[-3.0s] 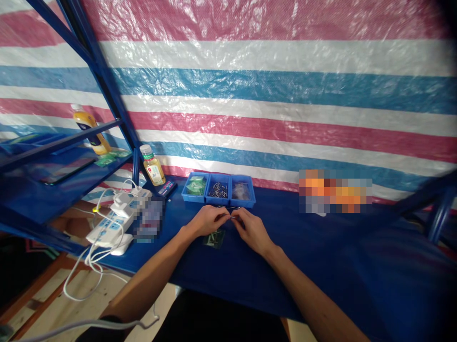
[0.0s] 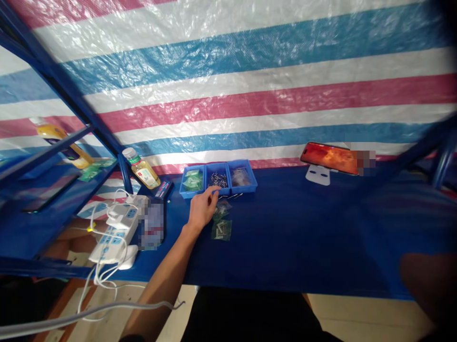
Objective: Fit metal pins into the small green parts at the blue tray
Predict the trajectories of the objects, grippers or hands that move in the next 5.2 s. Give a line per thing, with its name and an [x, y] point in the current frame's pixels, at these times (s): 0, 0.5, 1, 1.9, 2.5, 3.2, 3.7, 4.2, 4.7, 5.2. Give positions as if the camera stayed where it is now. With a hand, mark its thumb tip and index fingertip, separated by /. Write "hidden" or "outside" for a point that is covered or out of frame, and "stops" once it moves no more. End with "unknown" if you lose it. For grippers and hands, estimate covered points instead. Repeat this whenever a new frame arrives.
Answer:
small green plastic bag: [222, 229] [222, 229] [222, 229] [225, 230] [228, 210] [227, 206] [227, 203] [229, 200] [227, 200] [228, 204]
left hand: [219, 194]/[221, 190] [219, 195]/[222, 191] [219, 194]/[221, 190] [227, 201]/[229, 200] [229, 202]/[230, 204] [231, 204]/[223, 211] [231, 205]/[225, 211] [224, 199]/[228, 191] [229, 203]/[228, 202] [229, 201]/[223, 210]

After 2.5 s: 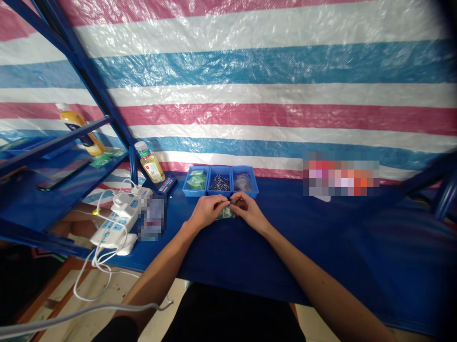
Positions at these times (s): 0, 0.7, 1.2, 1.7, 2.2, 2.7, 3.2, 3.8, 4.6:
small green plastic bag: [226, 211] [227, 206] [227, 204] [229, 201] [227, 201] [227, 205] [225, 204] [224, 201] [196, 179]
left hand: [229, 203]/[230, 206] [230, 205]/[221, 211] [231, 206]/[224, 211] [225, 200]/[229, 193] [229, 204]/[227, 203] [229, 202]/[222, 210] [231, 205]/[223, 210] [229, 202]/[230, 194] [191, 180]/[193, 176]

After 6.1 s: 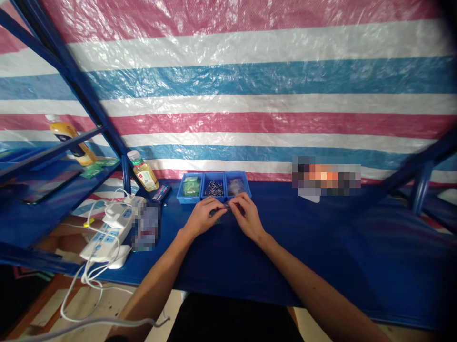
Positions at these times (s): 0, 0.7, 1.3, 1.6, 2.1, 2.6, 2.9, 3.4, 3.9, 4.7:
left hand: [225, 211]/[225, 211] [223, 209]/[220, 213] [215, 204]/[226, 201] [222, 210]/[225, 209] [222, 208]/[223, 208] [221, 207]/[226, 206] [222, 210]/[226, 207] [222, 208]/[222, 206] [215, 203]/[223, 203] [222, 208]/[223, 207]
right hand: [231, 204]/[228, 207] [223, 212]/[226, 214] [224, 209]/[229, 213] [225, 208]/[228, 215] [224, 209]/[228, 213] [228, 204]/[230, 212] [230, 203]/[232, 212] [225, 208]/[228, 208] [228, 205]/[228, 211] [225, 208]/[226, 210]

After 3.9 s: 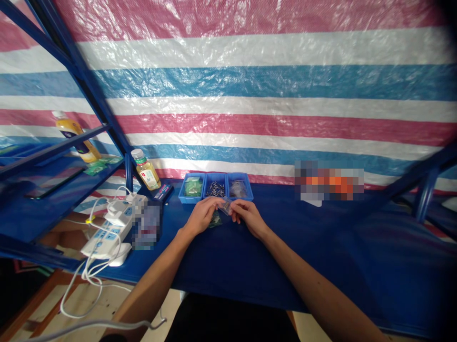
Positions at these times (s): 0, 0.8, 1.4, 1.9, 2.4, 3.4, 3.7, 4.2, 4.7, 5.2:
small clear plastic bag: [225, 206] [226, 209] [226, 211] [226, 210] [226, 208] [226, 209] [225, 209] [227, 206] [228, 202] [237, 190]
left hand: [217, 204]/[225, 204] [224, 209]/[225, 208] [225, 211]/[224, 214] [222, 208]/[227, 207] [226, 212]/[227, 210] [224, 209]/[225, 211] [224, 209]/[222, 215] [224, 208]/[220, 215] [221, 205]/[217, 213] [218, 209]/[218, 208]
right hand: [231, 205]/[230, 212] [228, 209]/[228, 211] [226, 213]/[226, 213] [226, 212]/[229, 203] [227, 211]/[228, 212] [227, 213]/[229, 212] [227, 211]/[228, 211] [229, 210]/[237, 204] [233, 204]/[235, 204] [240, 201]/[239, 191]

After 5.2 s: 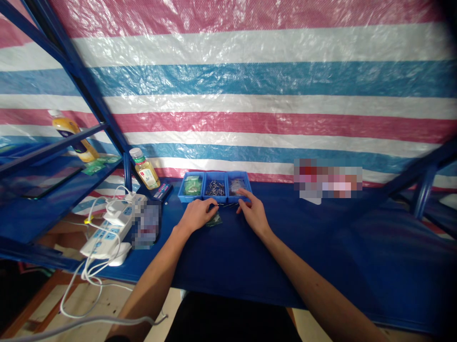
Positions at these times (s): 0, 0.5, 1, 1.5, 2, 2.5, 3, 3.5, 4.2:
small green plastic bag: [214, 219] [214, 219] [214, 219] [215, 221] [218, 215] [226, 208] stops
left hand: [218, 207]/[217, 207] [217, 211]/[214, 208] [217, 211]/[214, 209] [217, 212]/[214, 213] [220, 206]/[215, 216] [224, 211]/[217, 217] [224, 211]/[217, 214] [224, 210]/[220, 213] [225, 211]/[221, 212]
right hand: [239, 200]/[238, 190] [238, 202]/[234, 190] [233, 206]/[233, 190] [219, 229]/[219, 222] [223, 218]/[220, 219] [224, 214]/[227, 216] [225, 212]/[227, 213] [224, 213]/[227, 212] [225, 212]/[228, 209]

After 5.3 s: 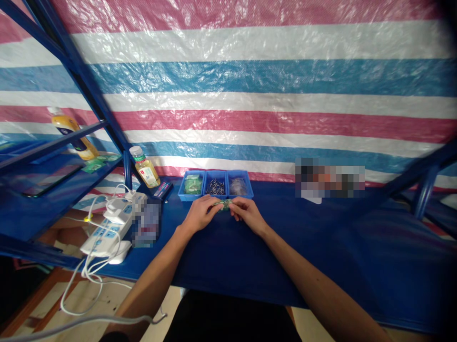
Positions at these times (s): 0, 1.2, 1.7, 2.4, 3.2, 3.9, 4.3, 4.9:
left hand: [222, 206]/[223, 206] [218, 203]/[224, 197] [221, 206]/[224, 204] [214, 205]/[229, 201] [217, 203]/[225, 198] [222, 206]/[225, 201] [217, 204]/[228, 201] [222, 206]/[223, 208]

